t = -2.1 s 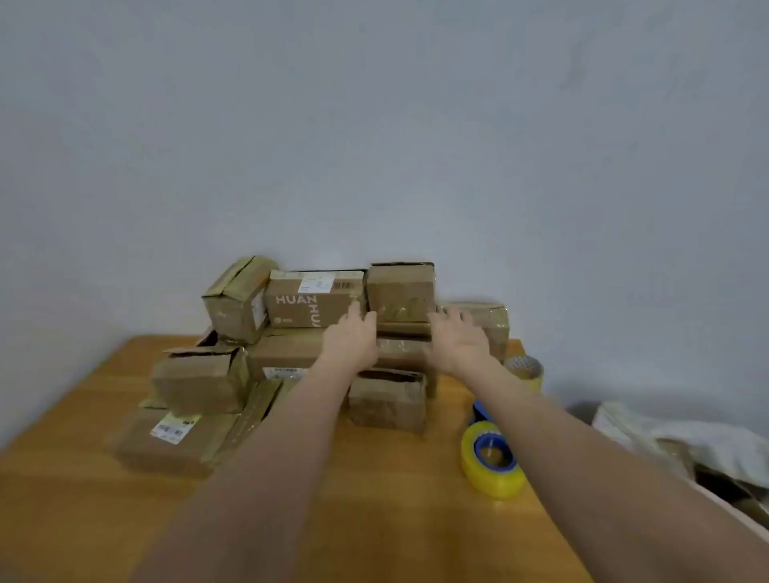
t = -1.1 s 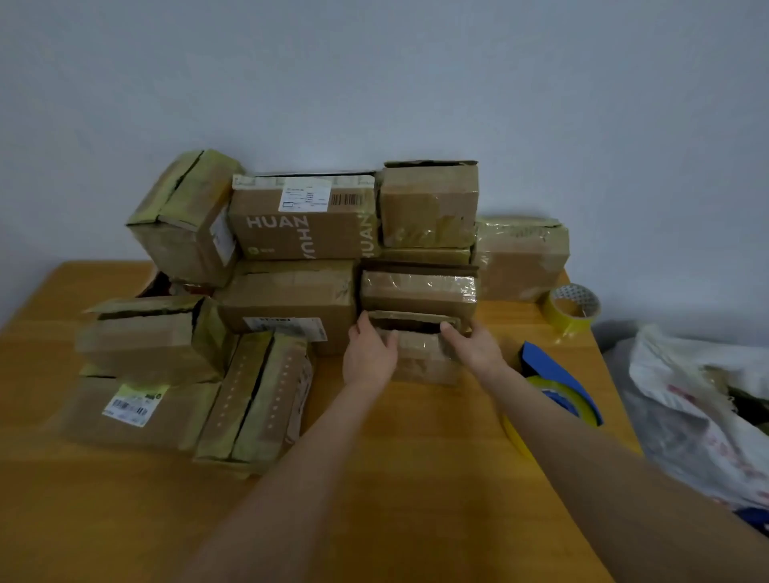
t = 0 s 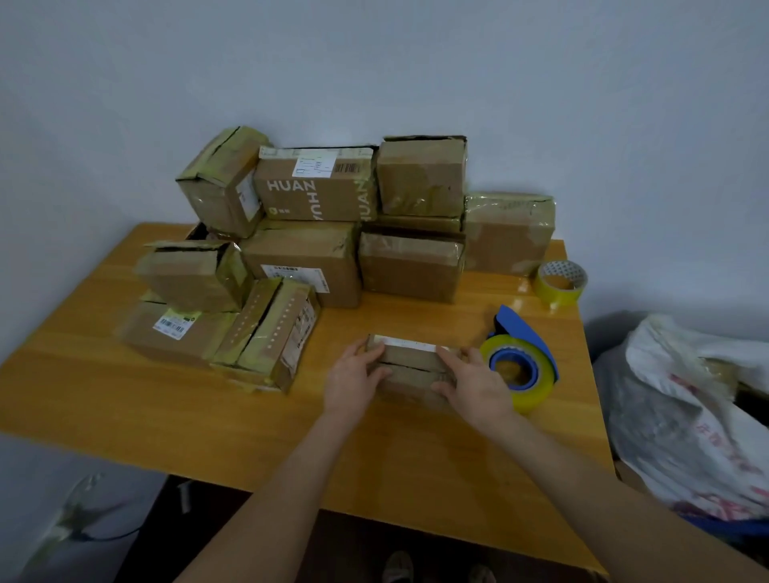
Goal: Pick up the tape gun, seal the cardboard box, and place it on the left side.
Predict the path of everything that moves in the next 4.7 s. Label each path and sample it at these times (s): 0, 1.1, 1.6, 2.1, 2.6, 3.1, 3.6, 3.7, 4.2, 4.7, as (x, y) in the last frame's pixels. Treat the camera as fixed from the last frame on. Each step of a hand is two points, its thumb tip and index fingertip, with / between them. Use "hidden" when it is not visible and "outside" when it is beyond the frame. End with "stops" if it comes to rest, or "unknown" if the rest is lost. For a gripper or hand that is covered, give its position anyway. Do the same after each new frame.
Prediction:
blue tape gun with yellow tape roll: (519, 361) (513, 364) (501, 367) (510, 333) (432, 331) (426, 333) (431, 337) (426, 341) (424, 346) (419, 343)
left hand: (388, 366)/(380, 340) (388, 382)/(392, 357) (390, 379)/(392, 351) (392, 376)/(393, 349) (346, 318)/(354, 325) (368, 323)/(370, 330) (336, 334)/(337, 348) (337, 338)/(338, 354) (353, 366)/(338, 344) (378, 376)/(379, 342)
right hand: (434, 377)/(439, 344) (518, 373)/(551, 369) (505, 368)/(532, 346) (498, 335)/(515, 315) (441, 358)/(436, 321) (434, 357)/(427, 319) (421, 354)/(418, 312) (419, 357)/(419, 318) (408, 357)/(411, 314) (404, 355)/(411, 312)

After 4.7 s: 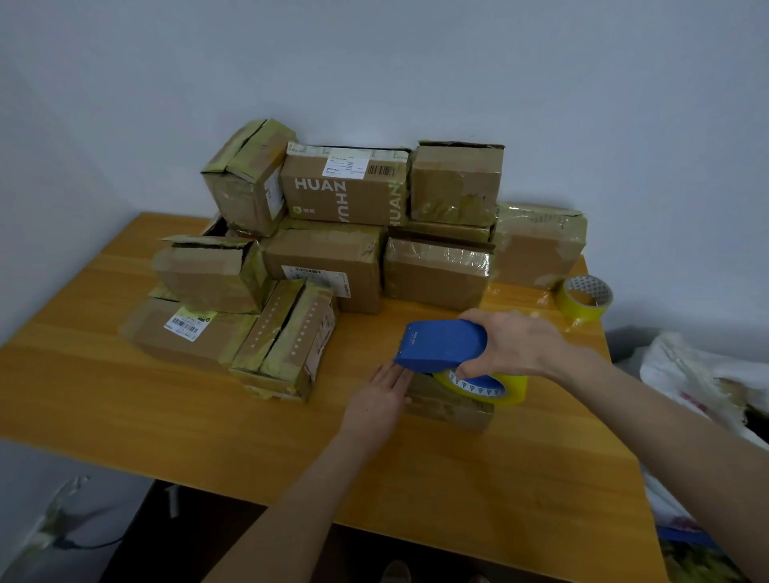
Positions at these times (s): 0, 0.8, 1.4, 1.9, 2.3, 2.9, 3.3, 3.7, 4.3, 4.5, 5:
small cardboard box with white label: (442, 391) (440, 379) (437, 376) (437, 375) (424, 371) (424, 370) (429, 367) (428, 368) (425, 367) (427, 369) (442, 360)
blue tape gun with yellow tape roll: (461, 358) (510, 374) (514, 372) (538, 398) (524, 399) (551, 411) (538, 413) (549, 420) (533, 414) (552, 431) (542, 369)
left hand: (409, 388)/(410, 352) (397, 382)/(421, 341) (410, 380)/(424, 343) (426, 408)/(424, 358) (421, 386)/(443, 346) (421, 387)/(447, 352) (462, 411)/(466, 353) (457, 399)/(464, 356) (451, 397)/(463, 358) (452, 401)/(464, 359) (469, 399)/(472, 359)
right hand: (448, 370)/(451, 325) (507, 389)/(495, 334) (511, 389)/(497, 332) (542, 422)/(534, 369) (526, 420)/(518, 363) (560, 437)/(542, 382) (542, 431)/(525, 377) (556, 443)/(540, 381) (523, 427)/(512, 392) (529, 429)/(528, 395) (533, 381)/(548, 357)

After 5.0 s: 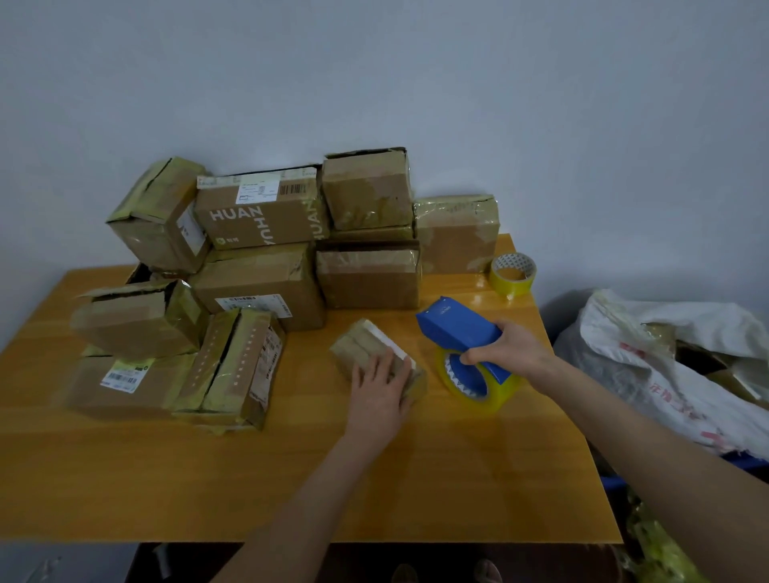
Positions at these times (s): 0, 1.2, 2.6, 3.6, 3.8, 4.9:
small cardboard box with white label: (377, 359) (397, 365) (412, 364) stops
blue tape gun with yellow tape roll: (469, 349) (457, 356) (472, 367) (463, 368) (460, 373) (502, 388)
left hand: (411, 392)/(408, 352) (395, 379)/(380, 350) (373, 331)/(373, 332) (400, 352)/(404, 355) (393, 356)/(399, 362) (361, 385)/(370, 393)
right hand: (460, 362)/(474, 335) (470, 380)/(463, 345) (481, 373)/(479, 352) (480, 397)/(474, 357) (471, 398)/(455, 344) (510, 408)/(488, 346)

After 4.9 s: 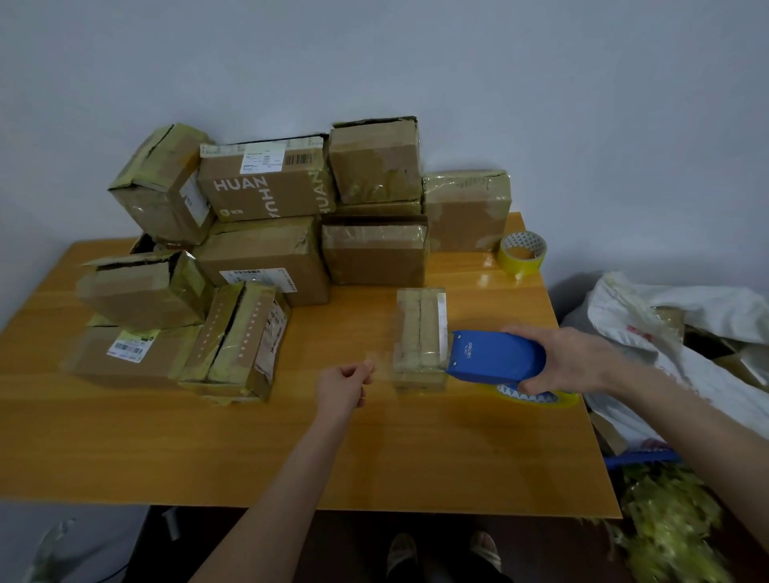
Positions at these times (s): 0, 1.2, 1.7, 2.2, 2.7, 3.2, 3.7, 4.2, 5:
small cardboard box with white label: (421, 338) (407, 334) (405, 335) (404, 335) (403, 334) stops
blue tape gun with yellow tape roll: (509, 367) (477, 366) (499, 371) (483, 375) (498, 367) (485, 356) (506, 358) stops
left hand: (367, 361)/(375, 369) (385, 365)/(391, 335) (389, 389)/(403, 339) (392, 391)/(407, 338) (393, 393)/(406, 338) (390, 376)/(388, 325) (384, 360)/(371, 332) (381, 362)/(371, 348) (391, 381)/(381, 326)
right hand: (516, 386)/(495, 325) (479, 382)/(463, 328) (503, 389)/(486, 330) (475, 385)/(462, 349) (477, 371)/(484, 351) (486, 327)/(493, 335) (429, 340)/(441, 316) (416, 358)/(425, 326) (404, 372)/(415, 350)

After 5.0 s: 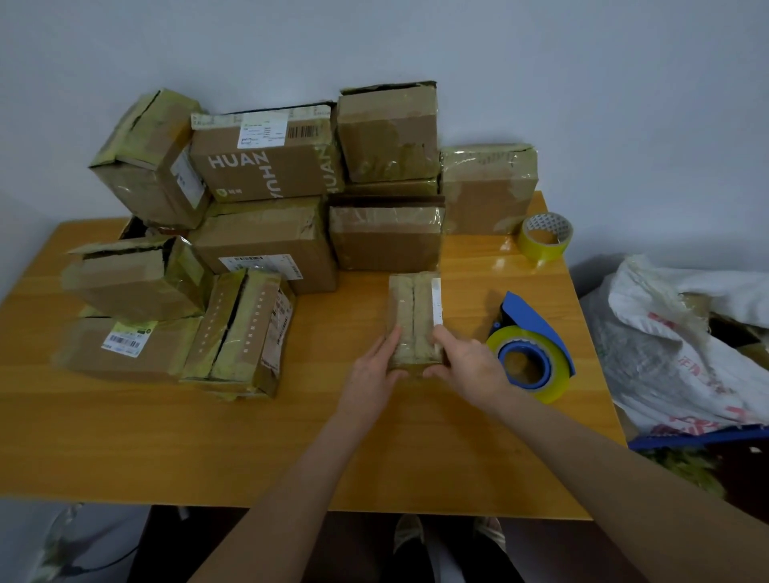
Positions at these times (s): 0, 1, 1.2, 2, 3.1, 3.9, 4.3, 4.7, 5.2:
small cardboard box with white label: (417, 322) (407, 353) (407, 350) (417, 335) (417, 344) (428, 337) stops
blue tape gun with yellow tape roll: (530, 352) (523, 358) (522, 355) (504, 359) (507, 333) (530, 335) (531, 339) (534, 337) (529, 332)
left hand: (408, 376)/(397, 318) (378, 342)/(413, 299) (399, 338)/(389, 295) (423, 384)/(429, 321) (427, 398)/(421, 329) (415, 382)/(428, 326) (434, 387)/(428, 328) (422, 389)/(435, 324) (455, 293)/(456, 303)
right hand: (422, 368)/(433, 343) (507, 322)/(537, 293) (523, 358)/(558, 339) (495, 359)/(512, 332) (515, 364)/(513, 322) (543, 365)/(530, 322) (546, 369)/(530, 327) (554, 370)/(532, 324) (559, 375)/(522, 314)

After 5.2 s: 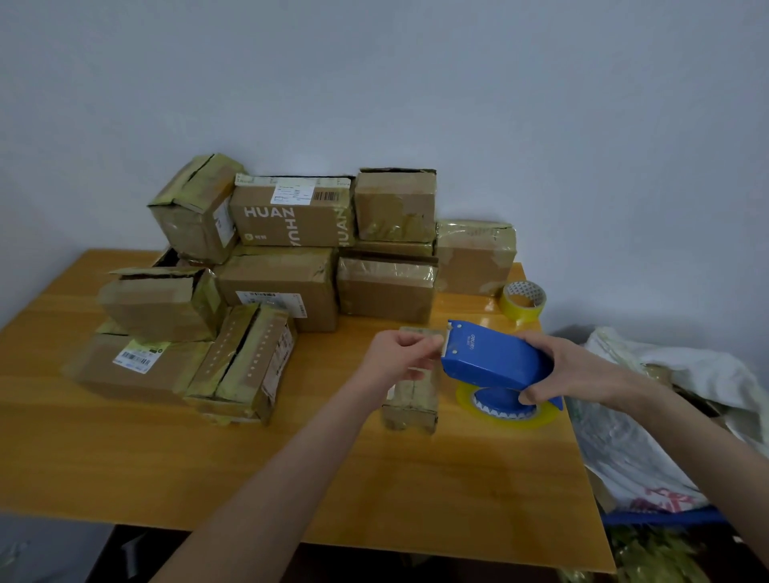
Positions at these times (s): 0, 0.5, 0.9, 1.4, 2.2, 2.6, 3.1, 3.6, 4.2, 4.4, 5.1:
blue tape gun with yellow tape roll: (501, 373) (490, 383) (482, 386) (515, 414) (494, 422) (492, 420) (513, 420) (510, 426) (507, 398) (507, 383) (497, 404)
left hand: (441, 334)/(441, 343) (426, 360)/(430, 364) (409, 359)/(413, 365) (360, 388)/(365, 393) (377, 402)/(363, 400) (411, 434)/(433, 385) (407, 433)/(436, 386) (414, 435)/(438, 385) (414, 438)/(437, 385) (424, 439)/(441, 383) (380, 412)/(366, 374)
right hand: (523, 406)/(495, 356) (509, 415)/(486, 368) (497, 406)/(479, 356) (525, 438)/(502, 384) (504, 446)/(485, 395) (496, 448)/(486, 400) (523, 452)/(501, 398) (507, 445)/(493, 412) (485, 400)/(500, 386) (494, 366)/(513, 378) (484, 389)/(492, 370)

